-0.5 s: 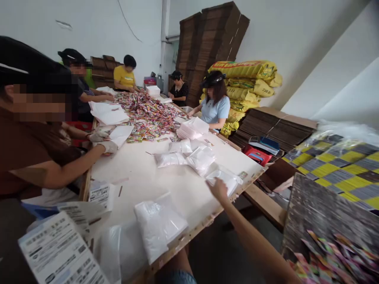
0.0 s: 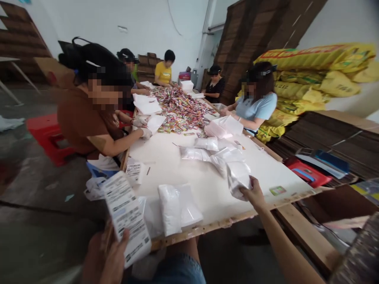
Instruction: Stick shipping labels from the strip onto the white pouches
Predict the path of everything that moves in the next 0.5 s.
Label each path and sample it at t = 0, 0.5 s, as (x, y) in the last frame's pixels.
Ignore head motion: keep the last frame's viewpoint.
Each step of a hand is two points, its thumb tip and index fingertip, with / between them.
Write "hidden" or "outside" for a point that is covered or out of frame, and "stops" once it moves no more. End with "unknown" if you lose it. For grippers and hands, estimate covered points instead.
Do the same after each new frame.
white pouch: (239, 179) (205, 204)
right hand: (241, 186)/(246, 175) (199, 209)/(191, 189)

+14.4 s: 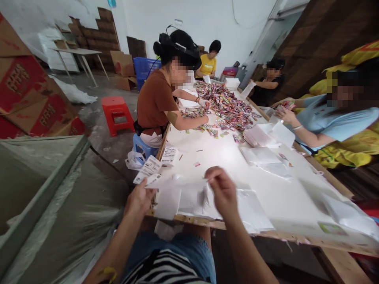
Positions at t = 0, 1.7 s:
strip of shipping labels: (151, 175) (161, 193)
left hand: (150, 179)/(152, 172) (161, 190)/(162, 185)
right hand: (207, 176)/(206, 178) (210, 192)/(212, 184)

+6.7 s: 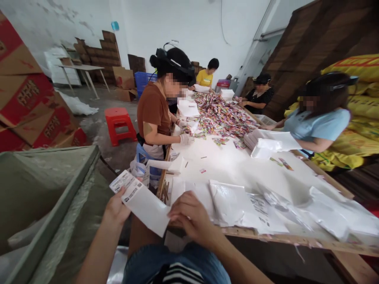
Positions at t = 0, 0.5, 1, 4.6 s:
strip of shipping labels: (139, 201) (133, 196) (110, 189) (154, 196)
white pouch: (230, 204) (230, 204) (230, 204) (214, 204)
single shipping label: hidden (142, 212) (194, 211) (188, 193)
left hand: (131, 187)/(136, 178) (123, 181)/(130, 174) (96, 171)/(111, 165) (150, 197)/(151, 190)
right hand: (178, 207)/(174, 212) (152, 213)/(147, 202) (199, 213)/(197, 214) (217, 183)/(220, 182)

